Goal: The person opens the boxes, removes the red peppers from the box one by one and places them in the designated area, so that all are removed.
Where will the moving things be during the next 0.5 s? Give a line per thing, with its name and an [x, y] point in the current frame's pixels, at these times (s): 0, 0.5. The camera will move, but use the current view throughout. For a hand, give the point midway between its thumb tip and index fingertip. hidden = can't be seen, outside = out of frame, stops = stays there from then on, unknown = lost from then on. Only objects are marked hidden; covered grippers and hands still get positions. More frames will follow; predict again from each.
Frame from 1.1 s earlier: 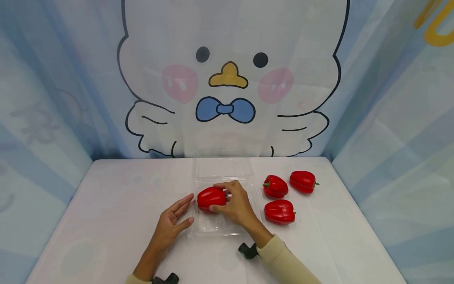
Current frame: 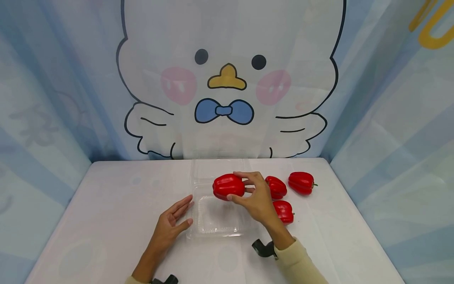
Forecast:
red bell pepper: [228, 187] [245, 182]
right hand: [233, 184] [248, 180]

